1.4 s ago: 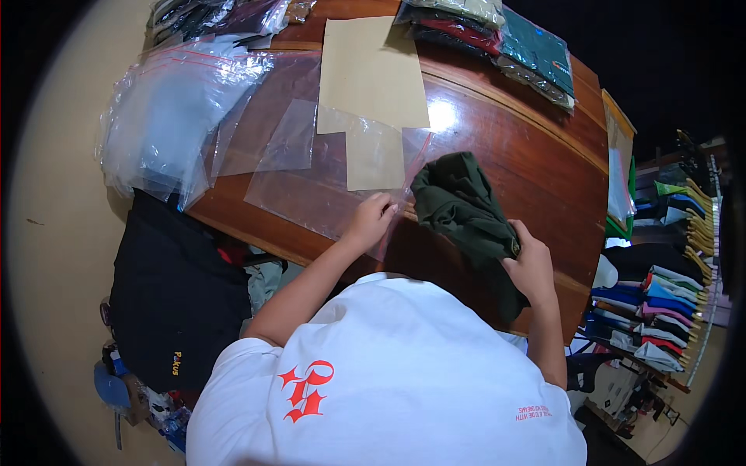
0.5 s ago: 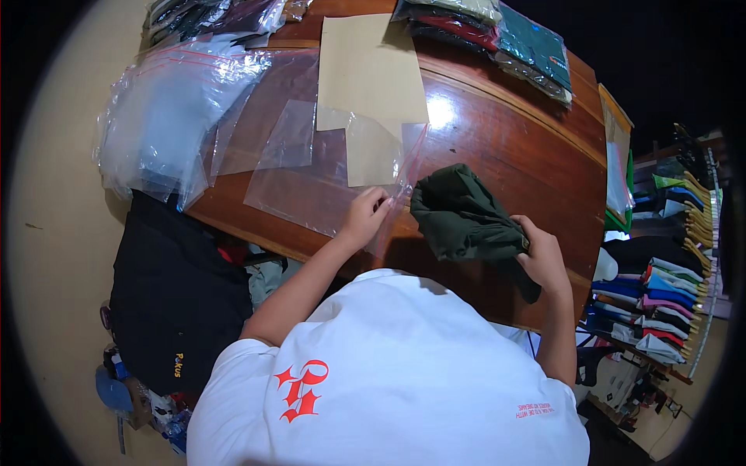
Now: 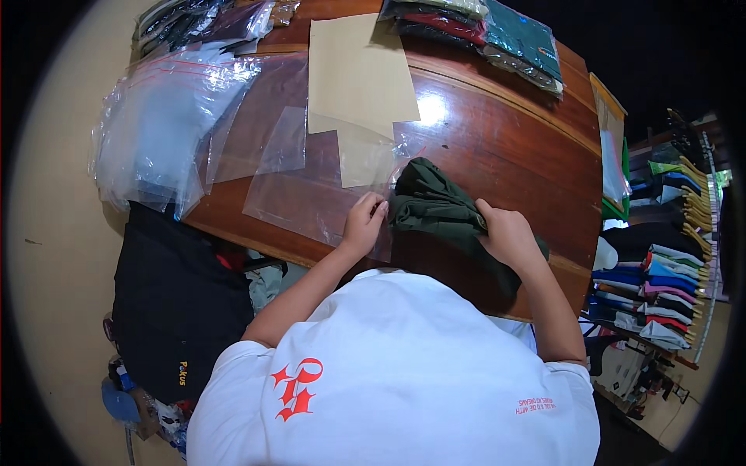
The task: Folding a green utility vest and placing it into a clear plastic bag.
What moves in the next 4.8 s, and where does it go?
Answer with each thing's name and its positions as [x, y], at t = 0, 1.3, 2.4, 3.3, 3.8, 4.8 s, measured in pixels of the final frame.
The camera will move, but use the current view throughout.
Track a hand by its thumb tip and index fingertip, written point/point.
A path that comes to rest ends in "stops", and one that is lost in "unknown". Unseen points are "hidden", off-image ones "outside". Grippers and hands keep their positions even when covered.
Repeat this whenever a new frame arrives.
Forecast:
green utility vest: [455, 221] [453, 224] [451, 227] [432, 226] [426, 219] [453, 196]
clear plastic zip bag: [324, 183] [325, 188] [341, 190] [320, 183] [326, 184] [401, 110]
left hand: [385, 204]/[382, 206] [385, 211]/[381, 212] [334, 196]/[330, 197] [361, 207]/[356, 210] [379, 207]/[375, 208] [449, 201]/[448, 198]
right hand: [482, 234]/[483, 212] [480, 233]/[478, 209] [484, 234]/[482, 214] [460, 234]/[459, 218] [453, 240]/[458, 223] [466, 230]/[478, 209]

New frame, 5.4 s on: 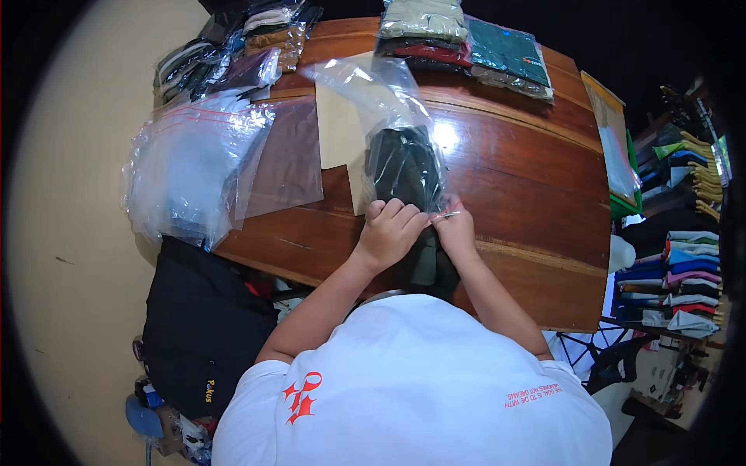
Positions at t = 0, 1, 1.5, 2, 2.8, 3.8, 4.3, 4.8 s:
green utility vest: [414, 196] [455, 159] [453, 201] [448, 194] [472, 202] [468, 199] stops
clear plastic zip bag: [390, 130] [458, 119] [446, 183] [443, 183] [467, 193] [467, 195] [459, 199] [462, 201]
left hand: [424, 223]/[421, 219] [387, 212]/[380, 202] [447, 259]/[442, 246] [431, 257]/[424, 253] [417, 257]/[413, 253] [421, 271]/[417, 263] [391, 199]/[382, 192] [406, 140]/[403, 151]
right hand: [430, 213]/[441, 198] [478, 168]/[500, 151] [468, 215]/[479, 187] [462, 199]/[475, 173] [432, 241]/[435, 202] [439, 190]/[443, 166] [427, 273]/[431, 228] [457, 267]/[444, 250]

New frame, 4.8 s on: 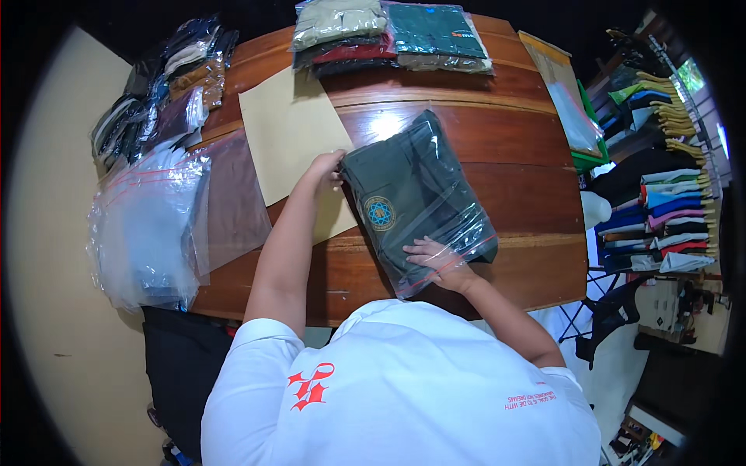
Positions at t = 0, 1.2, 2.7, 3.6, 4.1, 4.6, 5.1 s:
green utility vest: [417, 200] [432, 234] [460, 236] [492, 193] [317, 203] [316, 211] [394, 215]
clear plastic zip bag: [417, 198] [333, 220] [318, 220] [200, 240] stops
left hand: [345, 151]/[345, 162] [233, 235]/[241, 235] [306, 174]/[307, 172] [279, 233]/[261, 220] [281, 196]/[314, 173] [256, 216]/[283, 197] [273, 239]/[270, 225]
right hand: [426, 272]/[407, 259] [509, 258]/[501, 256] [533, 226]/[537, 213] [522, 99]/[523, 79] [281, 160]/[305, 128] [353, 235]/[357, 217] [518, 249]/[533, 238]

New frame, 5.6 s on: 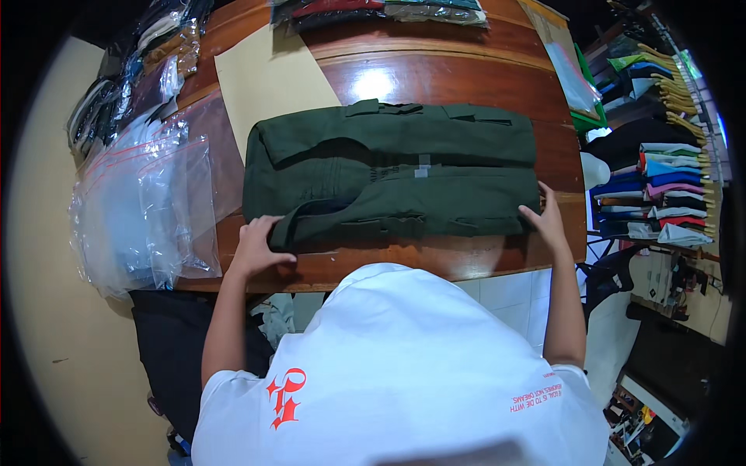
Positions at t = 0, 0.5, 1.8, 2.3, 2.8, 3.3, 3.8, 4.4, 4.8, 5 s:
green utility vest: [394, 175] [394, 176] [397, 179] [395, 180] [390, 171] [396, 163] [398, 154] [398, 150] [399, 139] [400, 140]
left hand: [289, 253]/[278, 218] [256, 239]/[261, 229] [258, 232]/[259, 223] [255, 223]/[256, 210] [267, 200]/[268, 192] [268, 186]/[256, 168] [401, 201]/[405, 172] [401, 194]/[401, 172] [402, 188]/[407, 163] [394, 187]/[399, 170]
right hand: [520, 210]/[540, 186] [529, 214]/[533, 193] [548, 216]/[555, 201] [516, 238]/[517, 224] [515, 202]/[517, 201] [516, 196]/[519, 194] [511, 194]/[515, 196] [450, 195]/[458, 162] [427, 189]/[429, 163] [427, 192]/[433, 167]

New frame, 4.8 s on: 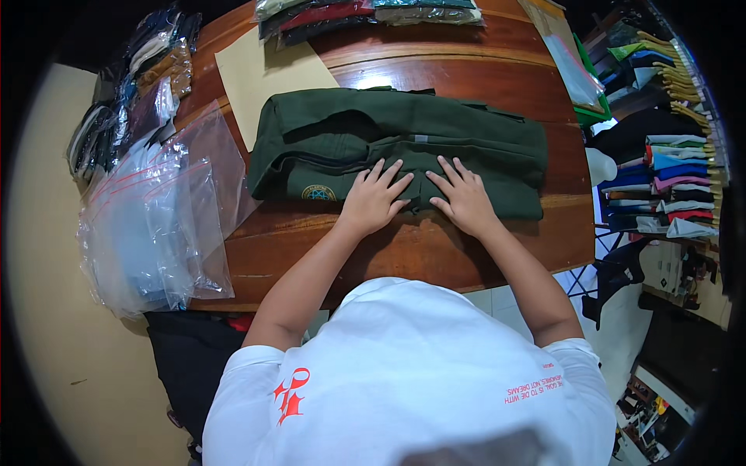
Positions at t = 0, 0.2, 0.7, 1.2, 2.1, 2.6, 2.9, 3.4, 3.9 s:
green utility vest: [400, 151] [401, 151] [399, 211] [399, 206] [396, 200] [393, 203] [397, 204] [398, 200] [392, 204]
left hand: [406, 202]/[410, 175] [398, 200]/[402, 183] [391, 275]/[403, 234] [402, 282]/[415, 243] [408, 249]/[416, 217] [407, 243]/[412, 212] [404, 247]/[412, 216] [404, 244]/[411, 214] [400, 244]/[398, 219]
right hand: [431, 201]/[432, 173] [432, 204]/[436, 178] [437, 232]/[439, 212] [445, 200]/[447, 196] [439, 194]/[442, 188] [436, 192]/[441, 186] [454, 196]/[456, 180] [467, 155]/[471, 150] [441, 248]/[452, 246]

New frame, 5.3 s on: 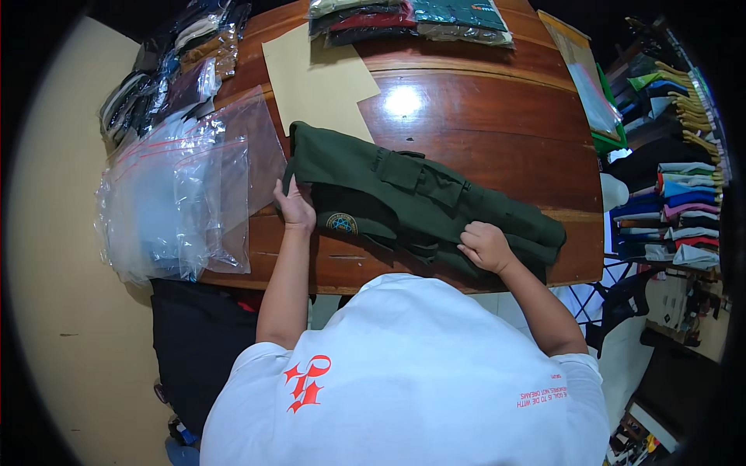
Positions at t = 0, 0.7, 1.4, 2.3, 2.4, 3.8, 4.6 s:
green utility vest: [417, 204] [415, 215] [423, 217] [433, 218] [432, 217] [424, 203] [335, 223]
left hand: [284, 177]/[302, 164] [383, 185]/[383, 155] [412, 199]/[415, 169] [449, 229]/[464, 206] unknown
right hand: [460, 247]/[471, 244] [457, 253]/[466, 248] [428, 197]/[447, 168] [533, 227]/[555, 217] [552, 262]/[566, 277] [432, 234]/[455, 186] [377, 250]/[367, 222]

